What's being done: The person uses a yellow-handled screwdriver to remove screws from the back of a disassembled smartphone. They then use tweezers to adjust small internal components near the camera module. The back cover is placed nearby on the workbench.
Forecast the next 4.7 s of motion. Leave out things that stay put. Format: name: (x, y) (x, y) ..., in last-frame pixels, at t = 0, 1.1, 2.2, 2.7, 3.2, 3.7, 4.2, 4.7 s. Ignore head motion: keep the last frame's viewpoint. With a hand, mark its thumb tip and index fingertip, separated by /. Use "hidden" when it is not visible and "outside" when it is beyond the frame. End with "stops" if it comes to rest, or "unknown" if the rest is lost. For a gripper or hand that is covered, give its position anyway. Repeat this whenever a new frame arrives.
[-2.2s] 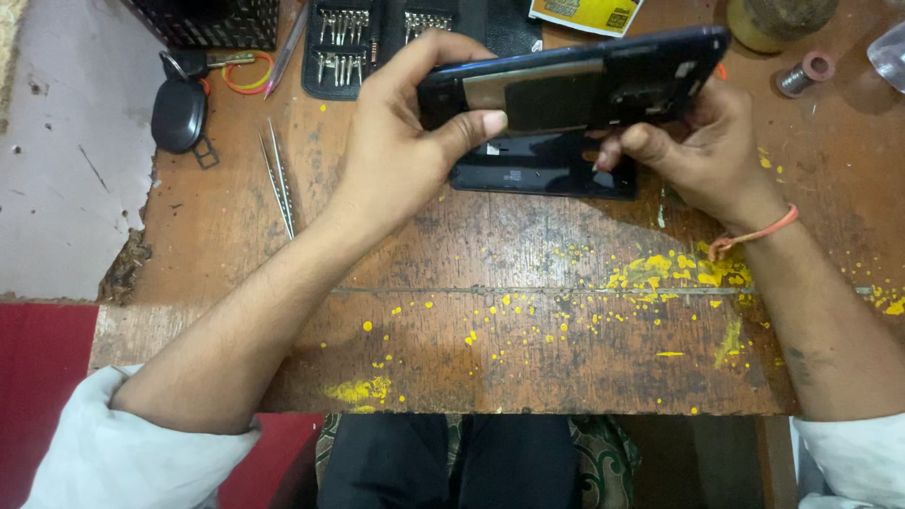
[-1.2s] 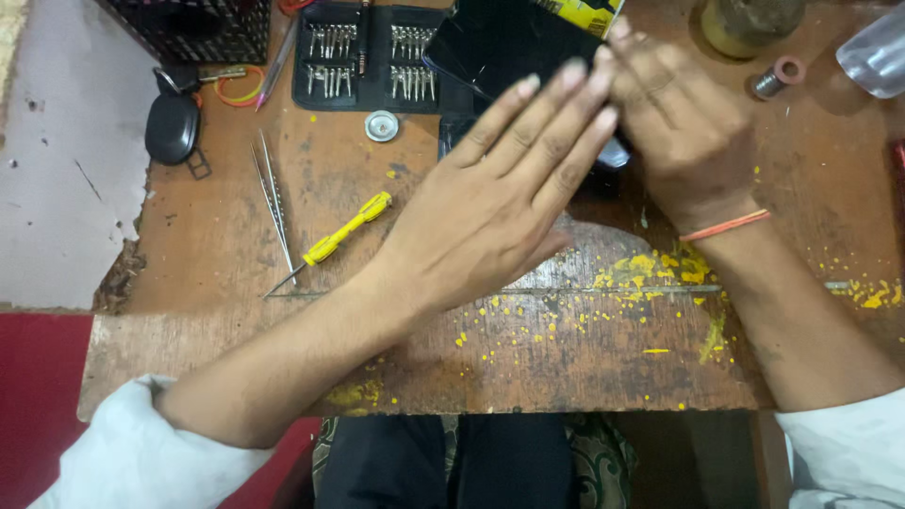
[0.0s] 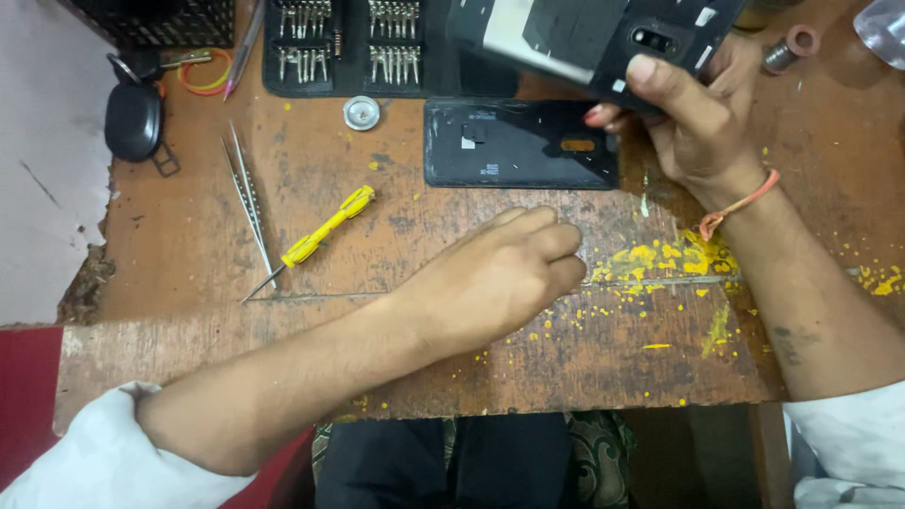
smartphone without back cover: (601, 42) (556, 115) (536, 299) (536, 302) (542, 300) (526, 292) stops
metal tweezers: (250, 209) (250, 209) (250, 209) (250, 209) (250, 209) (239, 214) (196, 142) (226, 149)
left hand: (543, 297)/(558, 282) (428, 74)/(439, 66) (430, 272)/(446, 271) (433, 287)/(438, 280) (403, 188)/(404, 186) (265, 197)/(212, 166) (211, 165)/(210, 134) (230, 200)/(254, 160)
right hand: (642, 64)/(624, 76) (647, 131)/(608, 114) (638, 269)/(580, 246) (637, 267)/(580, 248) (625, 265)/(576, 240) (611, 250)/(569, 218) (623, 279)/(554, 217) (617, 301)/(550, 223)

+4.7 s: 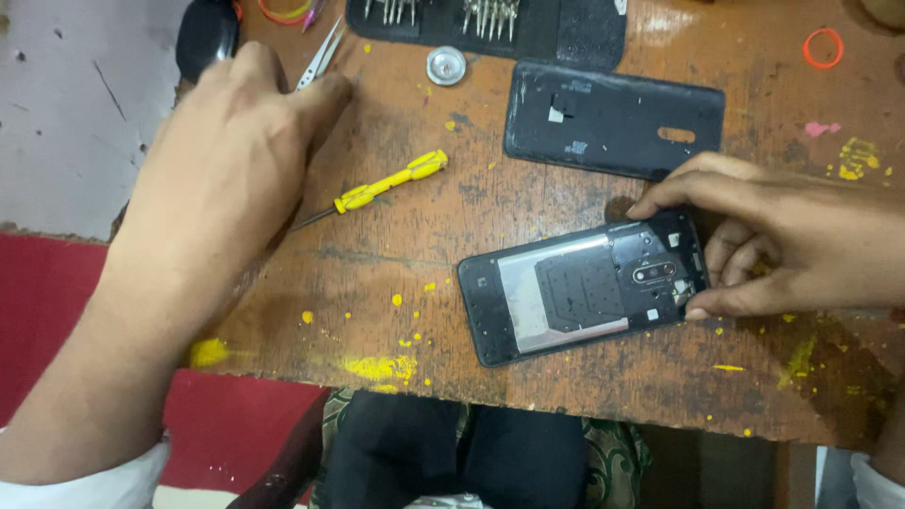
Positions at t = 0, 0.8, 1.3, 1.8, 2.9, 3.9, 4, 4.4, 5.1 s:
metal tweezers: (311, 73) (365, 274) (377, 273) (376, 269) (364, 270) (390, 311) (393, 321) (441, 352) (433, 347)
left hand: (298, 134)/(330, 91) (409, 269)/(413, 254) (420, 273)/(420, 260) (421, 263)/(419, 264) (422, 270)/(403, 271) (450, 294)/(415, 288) (457, 295)/(428, 291) (466, 299)/(434, 323) (456, 310)/(444, 314)
right hand: (696, 313)/(633, 213) (694, 318)/(655, 223) (699, 320)/(658, 241) (690, 330)/(644, 244) stops

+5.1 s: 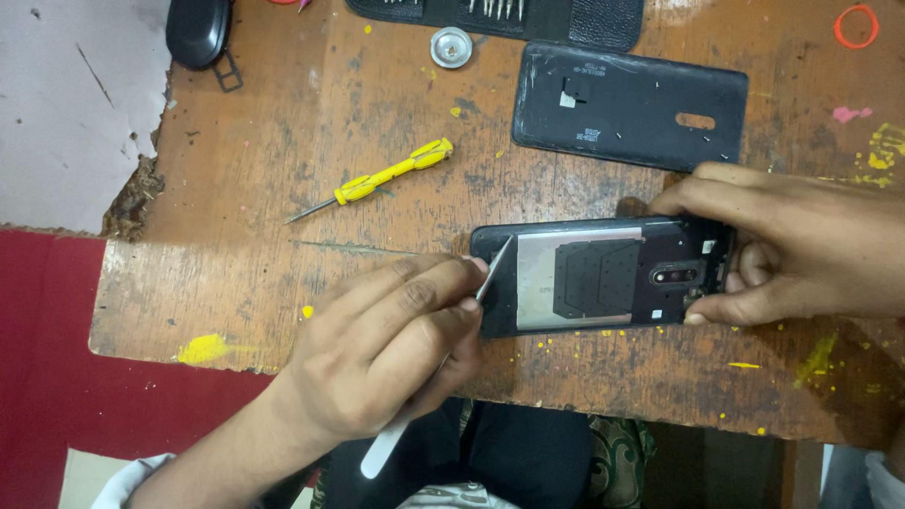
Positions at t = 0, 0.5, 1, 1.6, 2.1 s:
smartphone without back cover: (601, 277) (598, 272) (697, 256) (614, 229) (579, 236)
metal tweezers: (441, 351) (465, 352) (652, 312) (661, 325) (675, 348)
left hand: (466, 312)/(454, 317) (509, 297)/(485, 308) (671, 320)/(673, 287) (682, 316)/(690, 286) (704, 326)/(690, 311)
right hand: (699, 324)/(653, 233) (690, 325)/(651, 236) (707, 320)/(673, 278) (707, 311)/(657, 269) (693, 311)/(669, 278)

